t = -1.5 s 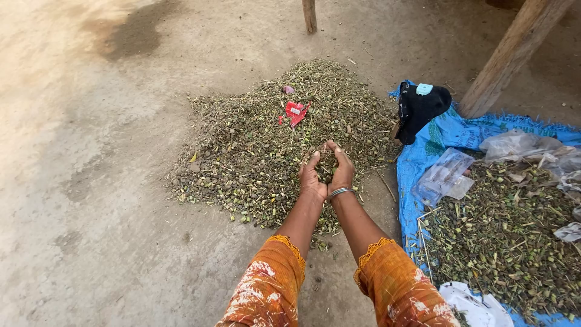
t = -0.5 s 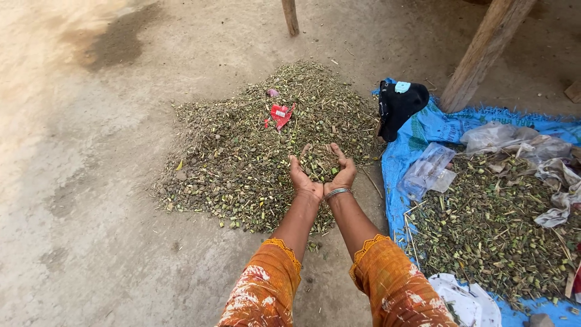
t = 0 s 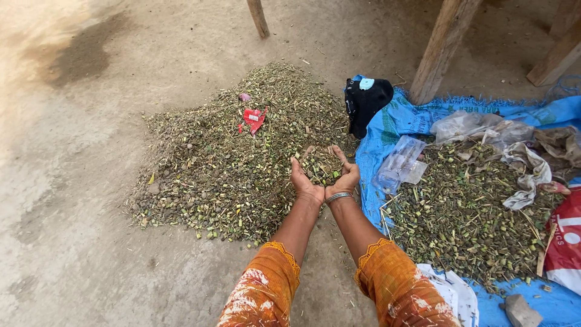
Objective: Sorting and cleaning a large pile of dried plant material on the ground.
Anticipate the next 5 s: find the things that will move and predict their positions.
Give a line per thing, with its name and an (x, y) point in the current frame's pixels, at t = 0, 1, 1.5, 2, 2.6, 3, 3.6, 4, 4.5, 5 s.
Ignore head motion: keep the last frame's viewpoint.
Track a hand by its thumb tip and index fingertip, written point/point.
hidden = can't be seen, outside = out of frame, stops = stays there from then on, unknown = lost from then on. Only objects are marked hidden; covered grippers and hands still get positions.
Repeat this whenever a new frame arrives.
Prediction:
handful of dried plant material: (320, 167) (408, 175) (449, 186) (474, 193) hidden hidden hidden hidden hidden hidden
left hand: (291, 159)/(311, 146) (379, 155)/(399, 155) (426, 163)/(436, 169) (453, 161)/(445, 175) (464, 176)/(451, 188) (457, 210)/(449, 204) (437, 211)/(439, 189) (437, 214)/(437, 197) (423, 204)/(426, 186) (362, 183)/(361, 169)
right hand: (348, 162)/(334, 144) (439, 178)/(429, 157) (480, 193)/(470, 173) (506, 192)/(491, 185) (493, 201)/(486, 212) (464, 201)/(459, 200) (451, 210)/(454, 185) (438, 215)/(437, 189) (443, 199)/(435, 182) (374, 179)/(368, 164)

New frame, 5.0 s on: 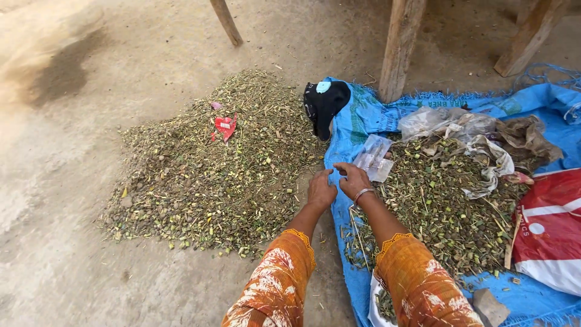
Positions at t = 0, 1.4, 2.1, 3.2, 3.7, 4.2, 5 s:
left hand: (332, 185)/(331, 170) (216, 210)/(212, 195) (153, 212)/(136, 198) (209, 196)/(192, 176) (225, 210)/(221, 187) (217, 204)/(207, 188) (236, 213)/(233, 192)
right hand: (343, 179)/(335, 165) (224, 211)/(218, 193) (160, 216)/(148, 201) (213, 193)/(206, 169) (237, 206)/(229, 190) (258, 190)/(252, 172) (247, 207)/(240, 189)

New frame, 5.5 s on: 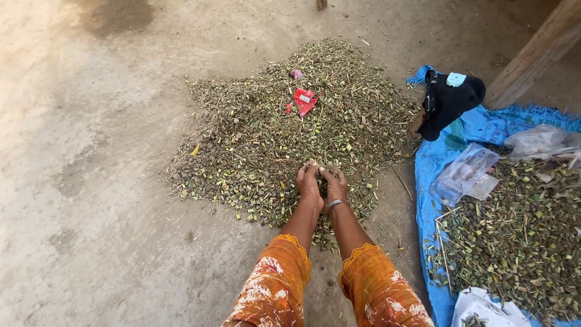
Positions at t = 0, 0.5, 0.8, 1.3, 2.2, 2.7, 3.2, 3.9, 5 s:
handful of dried plant material: (321, 183) (323, 179) (327, 176) (328, 174) (325, 167) (332, 167) (340, 168) (390, 171) (511, 200)
left hand: (314, 164)/(313, 161) (319, 166)/(311, 165) (320, 166)/(319, 164) (323, 159)/(321, 160) (303, 152)/(321, 147) (300, 156)/(321, 145) (314, 155)/(332, 145) (358, 153)/(384, 147) (483, 171)/(507, 179)
right hand: (322, 168)/(329, 163) (324, 163)/(332, 153) (340, 164)/(345, 153) (336, 162)/(338, 150) (330, 165)/(343, 149) (357, 161)/(348, 145) (364, 159)/(351, 143) (422, 170)/(406, 148) (553, 210)/(541, 187)

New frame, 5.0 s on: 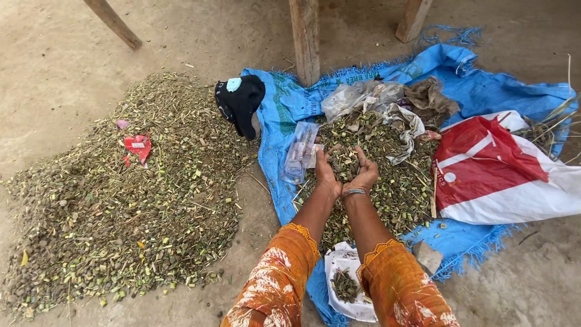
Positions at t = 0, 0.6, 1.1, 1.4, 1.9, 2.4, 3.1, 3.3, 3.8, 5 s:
handful of dried plant material: (344, 164) (389, 160) (385, 170) hidden hidden hidden hidden hidden hidden hidden
left hand: (316, 149)/(337, 147) (378, 142)/(373, 146) (379, 184)/(382, 158) (385, 175)/(384, 150) (389, 168)/(384, 144) (368, 160)/(365, 138) (390, 169)/(394, 148) (392, 173)/(396, 152) (371, 174)/(363, 148) (349, 186)/(350, 168)
right hand: (368, 160)/(357, 144) (406, 151)/(402, 142) (386, 181)/(385, 163) (383, 169)/(387, 148) (392, 158)/(389, 144) (376, 152)/(379, 135) (406, 154)/(424, 136) (406, 156)/(422, 138) (373, 164)/(379, 145) (361, 184)/(356, 161)

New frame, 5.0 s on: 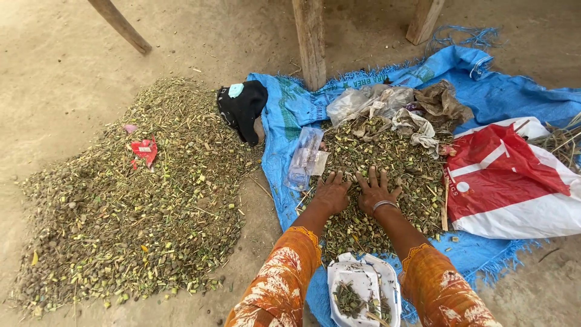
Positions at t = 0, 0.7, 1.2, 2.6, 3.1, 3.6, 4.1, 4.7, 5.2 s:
left hand: (348, 201)/(350, 181) (325, 215)/(321, 195) (330, 234)/(322, 213) (212, 239)/(205, 220) (188, 237)/(177, 220) (184, 211)/(170, 191) (193, 212)/(183, 192) (188, 245)/(192, 228) (173, 240)/(155, 233)
right hand: (362, 198)/(356, 173) (335, 211)/(328, 190) (336, 222)/(329, 211) (218, 230)/(211, 216) (202, 225)/(195, 208) (208, 195)/(203, 173) (205, 198)/(201, 175) (210, 237)/(196, 219) (210, 218)/(213, 201)

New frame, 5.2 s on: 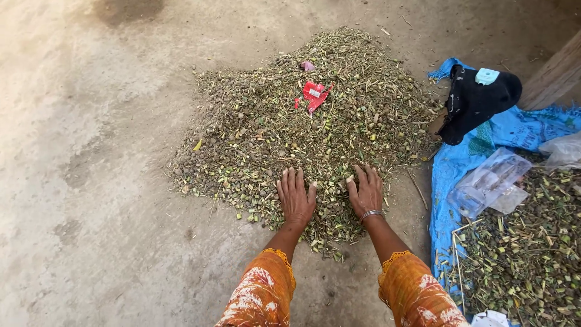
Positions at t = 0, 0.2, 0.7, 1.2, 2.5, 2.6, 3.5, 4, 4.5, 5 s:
handful of dried plant material: hidden hidden hidden (334, 182) (330, 184) (329, 183) (336, 182) (347, 177) (354, 172) (354, 171)
left hand: (313, 183)/(299, 169) (326, 178)/(316, 166) (324, 175)/(320, 165) (310, 170)/(321, 164) (319, 172)/(321, 169) (312, 167)/(316, 163) (310, 168)/(323, 166) (314, 167)/(330, 160) (344, 171)/(347, 161) (347, 172)/(339, 162)
right hand: (351, 180)/(357, 166) (335, 180)/(339, 167) (334, 173)/(336, 161) (355, 165)/(341, 162) (341, 167)/(343, 166) (343, 168)/(343, 165) (359, 166)/(354, 158) (387, 170)/(365, 156) (369, 176)/(379, 147) (361, 171)/(378, 149)

